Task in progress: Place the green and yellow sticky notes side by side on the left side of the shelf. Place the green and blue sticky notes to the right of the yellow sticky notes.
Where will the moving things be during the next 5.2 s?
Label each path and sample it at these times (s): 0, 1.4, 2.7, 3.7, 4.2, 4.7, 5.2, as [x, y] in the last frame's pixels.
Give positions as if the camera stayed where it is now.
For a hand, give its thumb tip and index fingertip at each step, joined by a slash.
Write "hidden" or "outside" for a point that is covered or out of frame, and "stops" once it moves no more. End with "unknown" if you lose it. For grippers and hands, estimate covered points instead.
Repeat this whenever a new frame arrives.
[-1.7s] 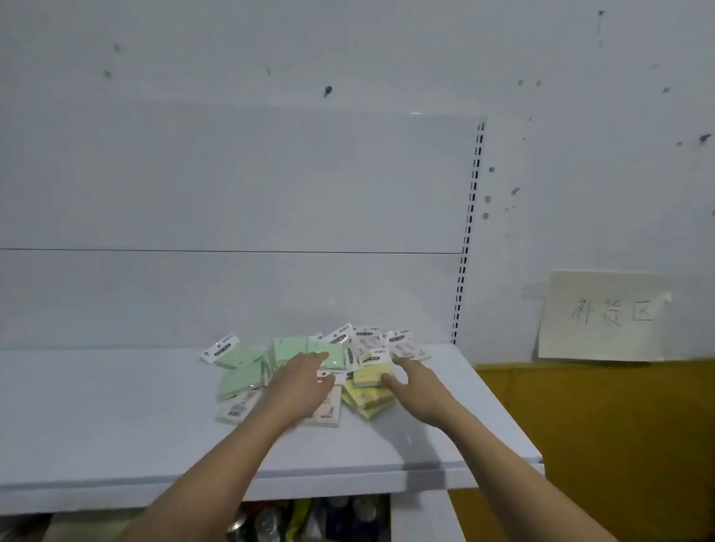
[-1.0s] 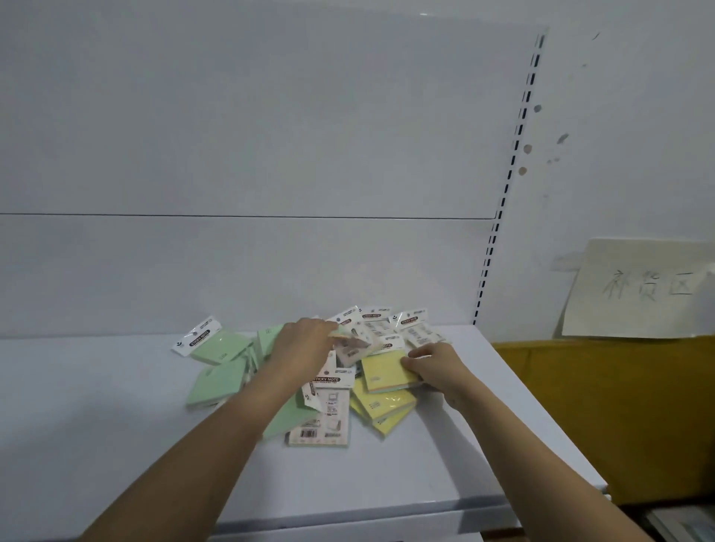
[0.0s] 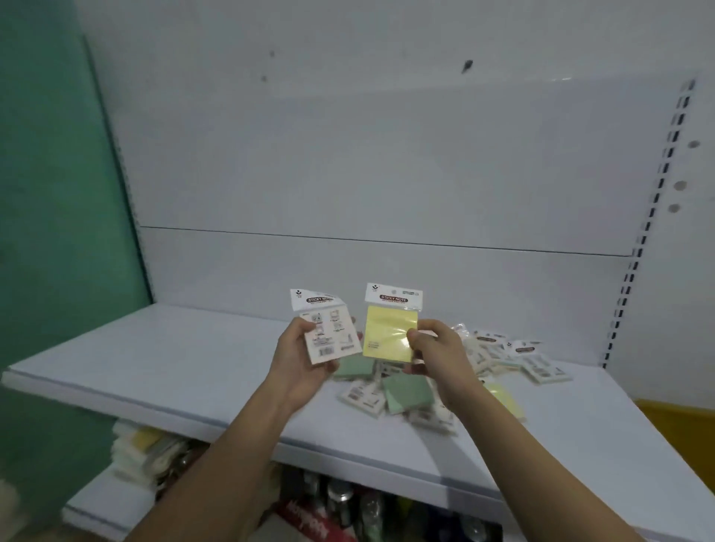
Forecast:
green sticky note pack: [327, 330] [137, 301] [167, 294] stops
yellow sticky note pack: [391, 325] [186, 296] [201, 296] stops
green sticky note pack: [407, 391] [407, 391] [407, 391] [407, 391] [407, 391] [407, 391] [438, 367]
left hand: [321, 329]/[340, 316] [123, 311]/[129, 303] [156, 296]/[160, 291] [191, 299]/[215, 295] [255, 411]/[292, 395] [402, 407]/[409, 370] [443, 383]/[433, 356]
right hand: [413, 334]/[408, 331] [197, 301]/[195, 296] [209, 300]/[210, 296] [205, 307]/[235, 307] [290, 436]/[345, 436] [441, 410]/[468, 403] [493, 353]/[497, 350]

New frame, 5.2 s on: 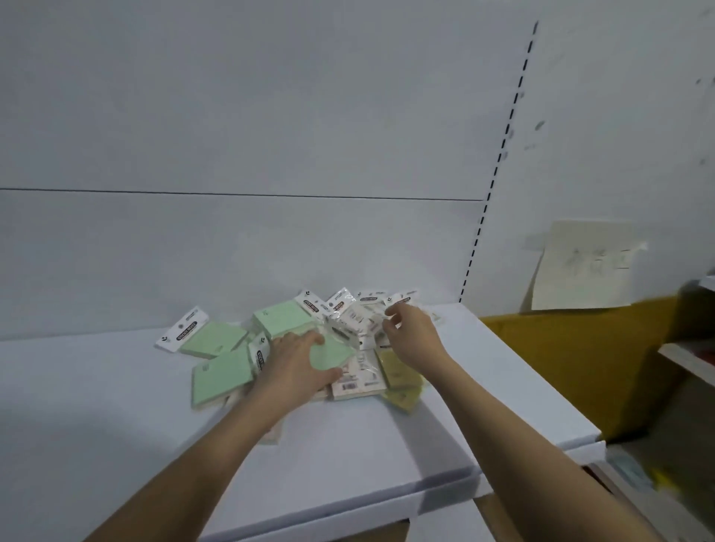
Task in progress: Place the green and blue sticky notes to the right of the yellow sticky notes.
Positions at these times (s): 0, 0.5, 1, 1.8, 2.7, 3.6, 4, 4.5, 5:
green sticky note pack: [332, 350] [327, 335] [344, 317] [327, 321] outside outside outside outside outside
blue sticky note pack: [359, 318] [363, 308] [406, 319] [395, 314] outside outside outside outside outside
left hand: [342, 369]/[323, 338] [344, 345]/[322, 335] [345, 302]/[347, 312] [323, 338]/[314, 319] outside outside outside outside outside
right hand: [388, 319]/[388, 313] [381, 315]/[386, 308] [405, 307]/[391, 300] [408, 317]/[399, 310] outside outside outside outside outside

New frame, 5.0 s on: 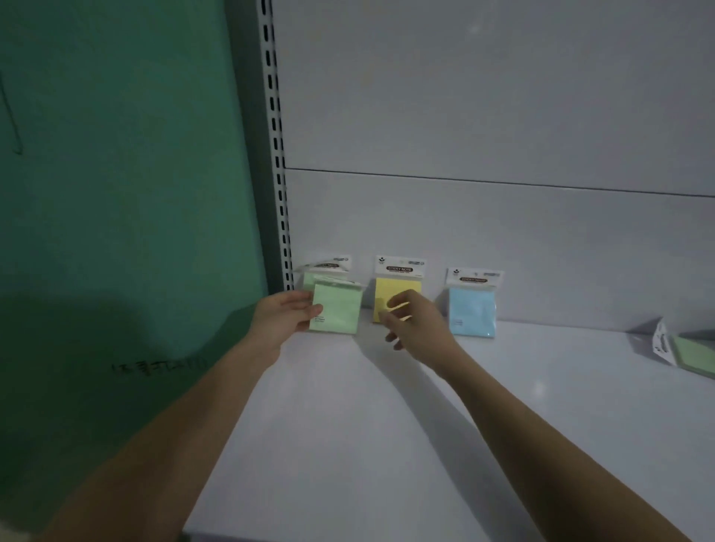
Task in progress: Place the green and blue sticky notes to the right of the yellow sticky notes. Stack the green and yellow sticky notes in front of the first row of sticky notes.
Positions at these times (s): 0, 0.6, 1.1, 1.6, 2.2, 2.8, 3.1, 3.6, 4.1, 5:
yellow sticky note pack: hidden hidden hidden hidden outside outside outside outside outside [696, 504]
left hand: [322, 313]/[314, 296] [308, 305]/[291, 286] [403, 320]/[393, 312] outside outside outside outside outside outside outside
right hand: [383, 313]/[390, 308] [349, 312]/[354, 311] [457, 327]/[451, 329] outside outside outside outside outside outside outside

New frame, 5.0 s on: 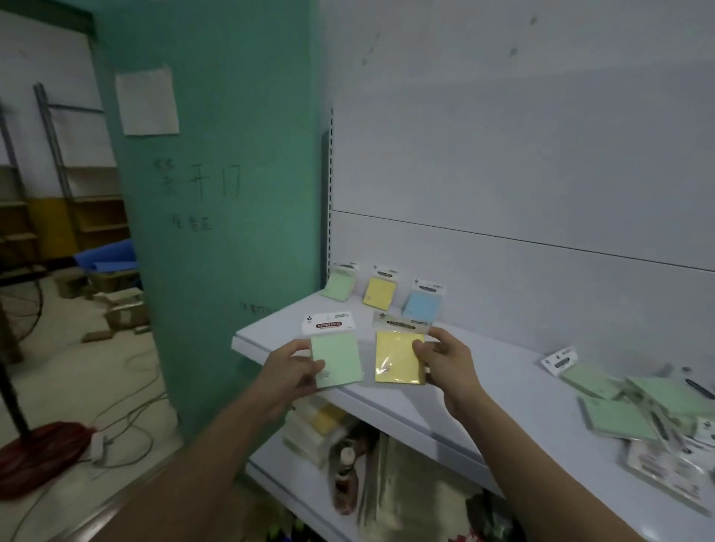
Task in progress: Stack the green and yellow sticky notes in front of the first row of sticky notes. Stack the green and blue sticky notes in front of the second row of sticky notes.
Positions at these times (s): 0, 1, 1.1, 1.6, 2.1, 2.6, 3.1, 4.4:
green sticky note pack: [334, 352] [330, 287] [330, 288] [332, 288] [337, 284] stops
yellow sticky note pack: [400, 351] [378, 296] stops
left hand: [322, 366]/[324, 351] [318, 295]/[322, 286] [318, 294]/[322, 285] [318, 294]/[325, 285] [324, 289]/[325, 278] [326, 285]/[324, 272] [354, 282]/[360, 279] outside/[705, 460]
right hand: [418, 342]/[413, 331] [386, 292]/[388, 286] [385, 291]/[387, 285] [386, 293]/[397, 281] [389, 292]/[397, 284] [391, 288]/[398, 283] [385, 284]/[397, 282] outside

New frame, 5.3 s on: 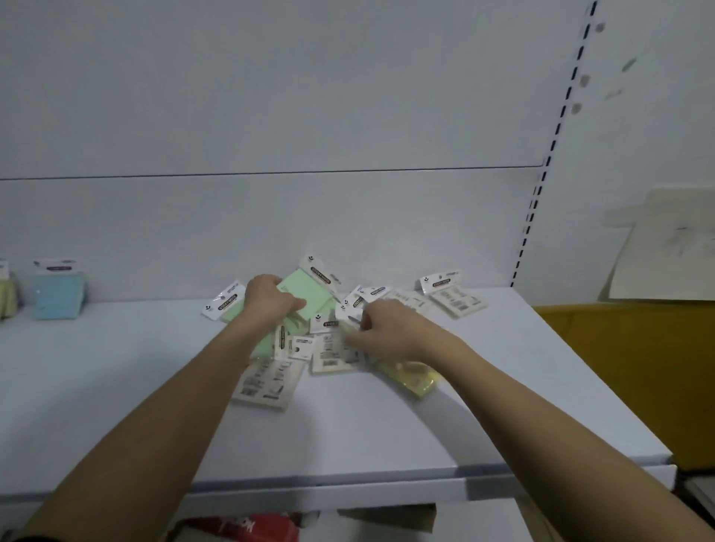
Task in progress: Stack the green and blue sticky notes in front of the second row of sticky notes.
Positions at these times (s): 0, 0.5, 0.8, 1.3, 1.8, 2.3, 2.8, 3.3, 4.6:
green sticky note pack: [307, 289] [302, 288] [291, 298] [94, 364] outside outside outside outside outside
blue sticky note pack: [360, 333] [371, 301] [362, 293] [198, 310] outside outside [25, 304] [50, 299] [49, 299]
left hand: [303, 304]/[291, 296] [297, 306]/[292, 300] [291, 318]/[278, 299] [75, 380]/[73, 369] outside outside outside outside outside
right hand: [347, 334]/[376, 340] [395, 309]/[386, 311] [380, 299]/[375, 298] [227, 322]/[219, 320] outside outside [45, 311]/[39, 303] [61, 304]/[71, 298] outside

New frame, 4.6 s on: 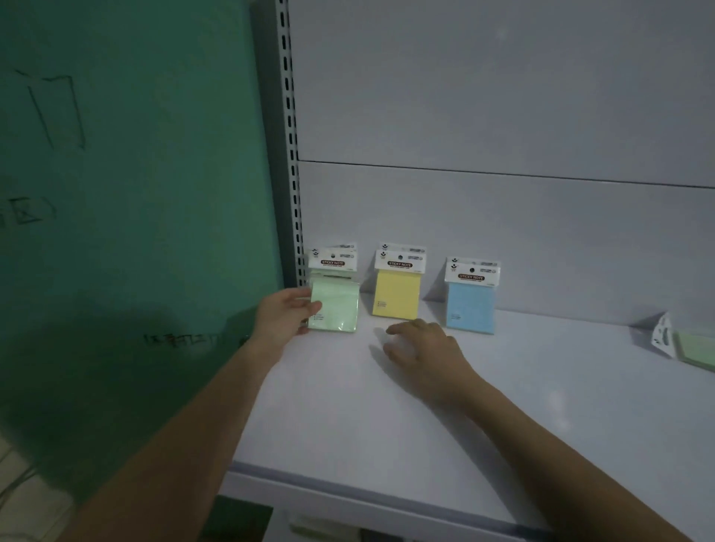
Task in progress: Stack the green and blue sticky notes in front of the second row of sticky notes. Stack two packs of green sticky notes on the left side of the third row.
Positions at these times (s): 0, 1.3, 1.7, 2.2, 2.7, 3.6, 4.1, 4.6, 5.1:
green sticky note pack: outside outside outside outside outside outside outside outside [550, 540]
left hand: [319, 307]/[313, 292] [391, 321]/[391, 309] outside/[656, 431] outside outside outside outside outside outside
right hand: [388, 344]/[387, 331] [416, 350]/[426, 334] outside outside outside outside outside outside outside

